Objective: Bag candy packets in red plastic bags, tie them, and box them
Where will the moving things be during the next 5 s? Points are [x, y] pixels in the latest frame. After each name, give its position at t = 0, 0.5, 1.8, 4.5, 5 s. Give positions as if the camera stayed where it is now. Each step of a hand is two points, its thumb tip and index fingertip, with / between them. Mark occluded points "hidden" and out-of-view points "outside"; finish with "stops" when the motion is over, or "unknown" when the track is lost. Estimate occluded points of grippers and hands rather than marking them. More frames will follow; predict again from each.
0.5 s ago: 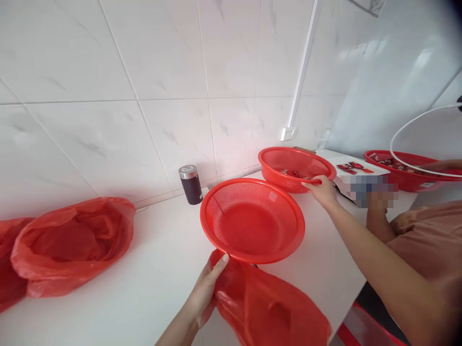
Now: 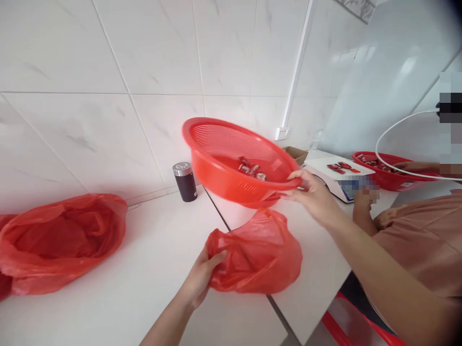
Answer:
red plastic bag: [254, 258] outside outside hidden outside
red plastic colander basket: [242, 165] [218, 238] [237, 256] stops
handful of candy packets: [256, 173] [237, 255] [157, 341] [172, 306] hidden
handful of candy packets: [245, 166] [235, 242] [237, 266] [246, 230] outside
left hand: [228, 249]/[227, 238] outside/[90, 321] outside/[91, 345] unknown
right hand: [282, 191]/[288, 182] [261, 270]/[262, 258] outside [247, 244]/[242, 234] outside

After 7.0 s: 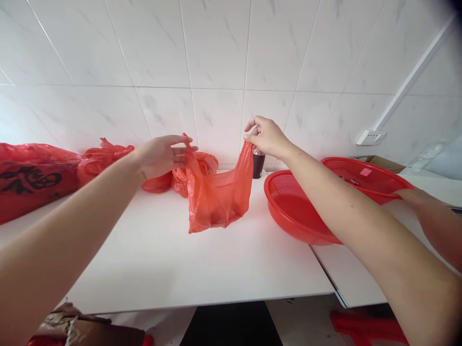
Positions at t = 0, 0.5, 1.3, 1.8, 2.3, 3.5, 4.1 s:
red plastic bag: [218, 195] [214, 198] [207, 203] [209, 208] [215, 204] [217, 214] [216, 214]
right hand: [246, 138]/[247, 132] [209, 146]/[208, 142] [214, 160]/[215, 155] [213, 174]/[211, 178] [239, 178]/[239, 184] [229, 200]/[233, 203] [241, 193]/[240, 197]

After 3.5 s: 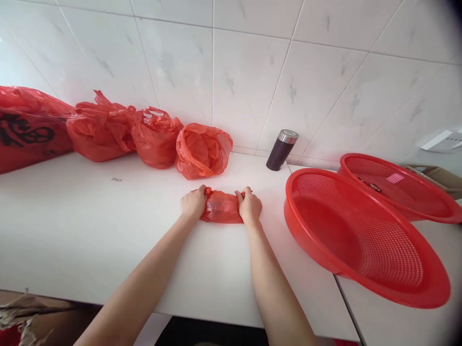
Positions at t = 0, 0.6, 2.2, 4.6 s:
red plastic bag: [222, 207] [217, 204] [71, 213] [71, 213]
left hand: [208, 191]/[208, 193] [186, 197]/[190, 205] [113, 182]/[110, 177] [229, 158]/[230, 147]
right hand: [238, 192]/[242, 196] [254, 187]/[252, 191] [246, 192]/[246, 190] [264, 181]/[273, 179]

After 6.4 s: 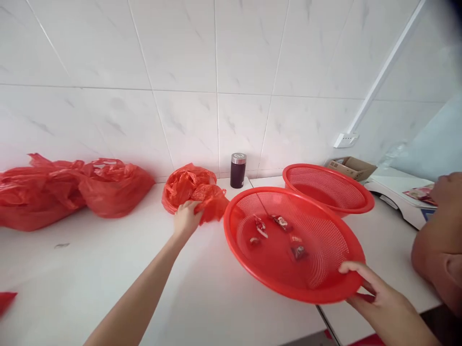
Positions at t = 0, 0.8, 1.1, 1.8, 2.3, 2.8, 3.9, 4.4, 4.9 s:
red plastic bag: [209, 204] [174, 209] [241, 141] [203, 216] [215, 246] [219, 226] [122, 89] [172, 191] [210, 268]
small crumpled red plastic bag: hidden hidden [162, 155] hidden hidden hidden [227, 202] stops
handful of candy packets: hidden hidden [263, 218] [263, 218] [263, 218] [263, 218] [263, 218] [263, 213] [250, 186]
left hand: [203, 209]/[203, 203] [142, 209]/[146, 202] [159, 164]/[160, 155] [163, 197]/[164, 190] [199, 249]/[198, 244] [153, 276]/[157, 283] [88, 207]/[103, 194] unknown

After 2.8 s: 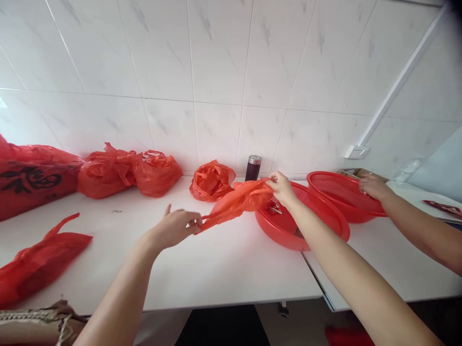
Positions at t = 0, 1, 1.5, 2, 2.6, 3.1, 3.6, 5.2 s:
red plastic bag: [242, 200] [198, 102] [217, 167] [234, 227] [224, 233] [232, 231] [239, 229] [221, 228]
handful of candy packets: [275, 207] [275, 207] [274, 204] [265, 179] [227, 237] stops
handful of candy packets: [299, 210] [299, 210] [299, 210] [299, 210] hidden hidden [272, 188] [232, 241]
handful of candy packets: [303, 230] [303, 230] [303, 230] [303, 230] [303, 230] [303, 230] [303, 230] [269, 180]
left hand: [197, 224]/[198, 231] [163, 173]/[168, 168] unknown
right hand: [262, 182]/[267, 182] [255, 172]/[244, 162] [266, 203]/[263, 194] [264, 179]/[262, 178] [265, 198]/[264, 191] unknown

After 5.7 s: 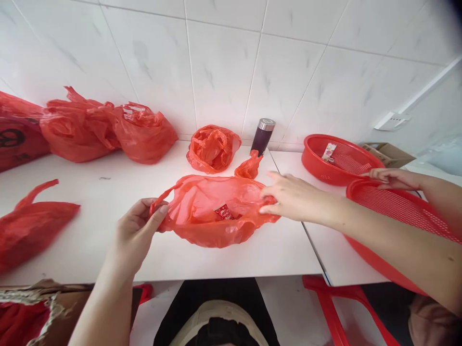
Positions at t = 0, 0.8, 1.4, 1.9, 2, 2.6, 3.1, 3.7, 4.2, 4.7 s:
red plastic bag: [215, 211] [240, 178] [226, 190] [222, 174] [228, 181] [222, 199] [223, 203] [221, 198] [219, 199] [215, 202]
left hand: [170, 208]/[167, 210] [215, 82]/[217, 78] [246, 120]/[244, 145] [218, 154]/[227, 153] [215, 149]/[227, 146] [192, 184]/[196, 193] [210, 181]/[213, 186] [203, 188]/[206, 188] [193, 182]/[195, 187] [214, 191]/[213, 192]
right hand: [262, 212]/[266, 209] [306, 105]/[318, 87] [248, 130]/[249, 124] [239, 138]/[230, 137] [236, 143]/[227, 140] [262, 171]/[264, 181] [235, 185]/[238, 184] [238, 186]/[240, 186] [248, 180]/[246, 184] [245, 180]/[248, 181]

